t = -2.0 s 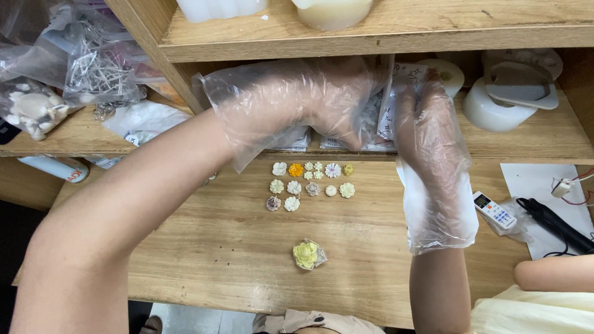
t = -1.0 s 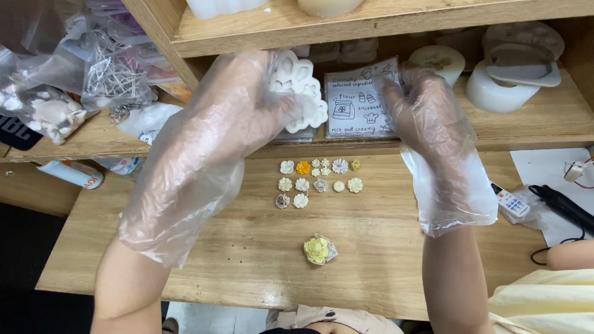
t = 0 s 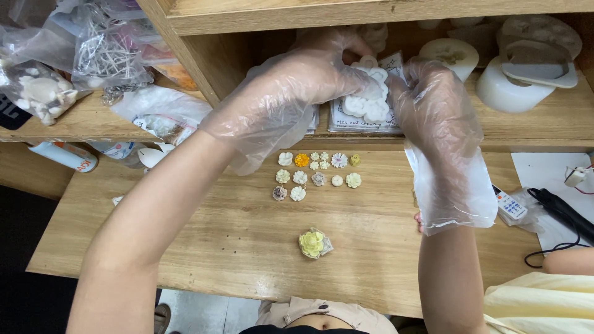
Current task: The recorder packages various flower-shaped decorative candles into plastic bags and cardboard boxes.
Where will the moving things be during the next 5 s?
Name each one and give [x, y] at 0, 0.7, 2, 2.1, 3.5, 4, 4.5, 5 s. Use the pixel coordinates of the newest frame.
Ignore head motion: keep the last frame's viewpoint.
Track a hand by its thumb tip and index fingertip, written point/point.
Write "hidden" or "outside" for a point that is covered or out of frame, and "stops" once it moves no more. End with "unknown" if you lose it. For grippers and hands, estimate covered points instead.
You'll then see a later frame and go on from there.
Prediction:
large yellow flower candle: [312, 243] [312, 243] [312, 243] [312, 243] [312, 243] [309, 243] [292, 230] [251, 226]
small printed plastic bag: [319, 244] [319, 244] [319, 244] [319, 244] [319, 244] [314, 245] [301, 233] [263, 239]
left hand: [372, 92]/[369, 60] [367, 99]/[360, 64] [338, 89]/[355, 70] [338, 87]/[354, 68] [303, 306]/[301, 313] [255, 277]/[251, 286] [265, 246]/[268, 239] [231, 219]/[243, 203]
right hand: [388, 79]/[409, 74] [411, 71]/[419, 75] [387, 102]/[394, 87] [390, 100]/[395, 87] [310, 229]/[323, 225] [302, 249]/[324, 236] [289, 231]/[299, 223] [268, 226]/[269, 227]

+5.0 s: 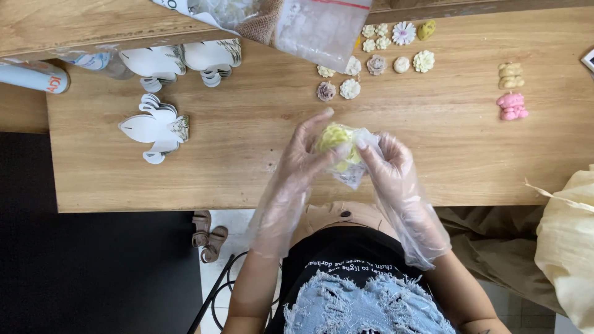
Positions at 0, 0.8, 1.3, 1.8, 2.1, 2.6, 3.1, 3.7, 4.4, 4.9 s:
large yellow flower candle: [335, 146] [334, 159] [334, 169] [322, 160] [327, 161] [343, 167] [346, 164] [355, 162] [359, 151] [368, 150]
small printed plastic bag: [347, 158] [323, 148] [347, 163] [347, 156] [351, 160] [357, 165] [360, 162] [365, 161] [365, 152] [352, 151]
left hand: [334, 149]/[327, 119] [301, 139]/[345, 144] [315, 152]/[337, 151] [325, 150]/[321, 130] [337, 154]/[331, 135] [331, 145]/[343, 138] [332, 143]/[341, 131] [348, 143]/[345, 125] [340, 146]/[343, 131] [330, 137]/[331, 133]
right hand: [363, 144]/[359, 144] [372, 148]/[372, 117] [382, 146]/[384, 136] [388, 168]/[380, 160] [377, 169]/[368, 154] [371, 163]/[364, 154] [365, 169]/[358, 152] [385, 167]/[363, 156] [385, 158]/[369, 154] [387, 162]/[380, 159]

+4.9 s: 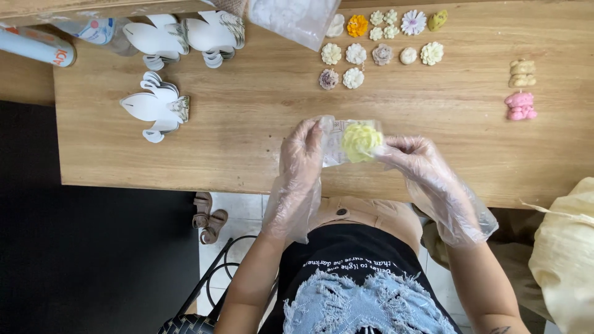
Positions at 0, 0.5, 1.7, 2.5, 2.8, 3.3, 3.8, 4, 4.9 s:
large yellow flower candle: [360, 142] [369, 136] [379, 132] [379, 132] [378, 131] [378, 130] [378, 130] [379, 131] [382, 94]
small printed plastic bag: [345, 142] [336, 137] [298, 155] [302, 152] stops
left hand: [321, 126]/[323, 122] [314, 121]/[317, 119] [277, 140]/[280, 145] [282, 136]/[285, 141] stops
right hand: [378, 155]/[372, 152] [387, 146]/[381, 143] [390, 119]/[397, 118] [405, 124]/[407, 119] [398, 139]/[398, 137] [394, 138]/[396, 139] [397, 141]/[396, 140] [399, 135]/[396, 138] [403, 103]/[390, 103]

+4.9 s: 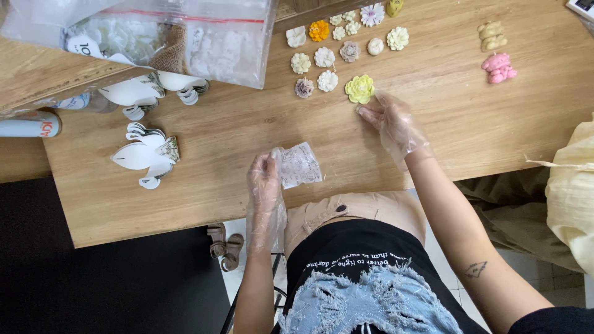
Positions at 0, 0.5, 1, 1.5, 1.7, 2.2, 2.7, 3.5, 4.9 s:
large yellow flower candle: [359, 89] [354, 77] stops
small printed plastic bag: [299, 165] [298, 163] [302, 163] [298, 165] [298, 166] [295, 165] [289, 165] [291, 144] [297, 154]
left hand: [275, 155]/[278, 157] [275, 153]/[279, 154] [280, 152]/[283, 152] [274, 155]/[278, 156] [275, 157]/[278, 158] [271, 155]/[274, 160] [266, 156]/[271, 159] [265, 135]/[268, 139] [271, 138]/[270, 126]
right hand: [381, 93]/[370, 96] [374, 82]/[362, 81] [374, 88]/[369, 85] [326, 106]/[330, 77] [329, 112]/[332, 83] [305, 106]/[311, 73] [312, 105]/[318, 105] [294, 143]/[302, 104] [306, 122]/[302, 110]

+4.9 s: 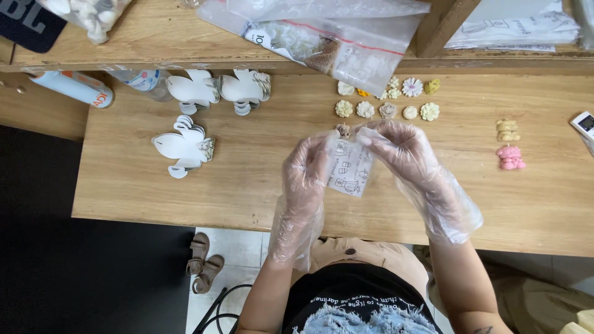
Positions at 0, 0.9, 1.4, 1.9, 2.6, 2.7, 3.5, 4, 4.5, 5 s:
small printed plastic bag: [348, 167] [317, 168] [285, 185] [249, 204] [191, 219] [193, 224] [239, 245] [240, 260] [244, 263] [274, 271]
left hand: [331, 148]/[332, 138] [294, 144]/[305, 149] [260, 169]/[270, 171] [213, 163]/[229, 174] [181, 220]/[189, 202] [177, 221]/[192, 202] [196, 238]/[201, 206] [207, 259]/[216, 242] [218, 255]/[219, 245] [245, 271]/[255, 263]
right hand: [364, 142]/[360, 134] [334, 158]/[335, 151] [304, 170]/[306, 161] [270, 187]/[278, 185] [250, 178]/[248, 164] [240, 183]/[237, 165] [265, 203]/[258, 196] [269, 225]/[265, 228] [292, 250]/[288, 248] [296, 257]/[297, 239]

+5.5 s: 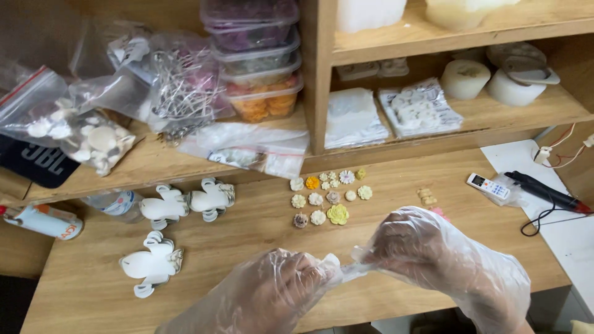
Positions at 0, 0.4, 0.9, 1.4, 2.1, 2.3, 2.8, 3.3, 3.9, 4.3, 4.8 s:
white silicone flower mold: [415, 109] [415, 109] [415, 109] [409, 103] [402, 93] [388, 81] [418, 91] [421, 85] [426, 105] [420, 108] [426, 113]
small printed plastic bag: [351, 270] [446, 218] [497, 106] [461, 89] [437, 94] [425, 103] [417, 116] [420, 114] [423, 125] stops
left hand: [317, 276]/[331, 251] [426, 233]/[455, 227] [441, 162]/[459, 129] [443, 117]/[450, 97] [410, 120]/[409, 71] [400, 100]/[383, 72] [416, 109]/[420, 75] [416, 94]/[425, 61] [427, 126]/[436, 74] [413, 128]/[438, 86] [428, 141]/[429, 98]
right hand: [359, 258]/[354, 243] [502, 204]/[469, 193] [525, 104]/[522, 109] [503, 76]/[492, 78] [468, 87]/[480, 65] [461, 88]/[459, 88] [451, 90]/[453, 97] [451, 92]/[452, 100] [450, 94]/[448, 100] [445, 97]/[449, 101] [456, 94]/[447, 90]

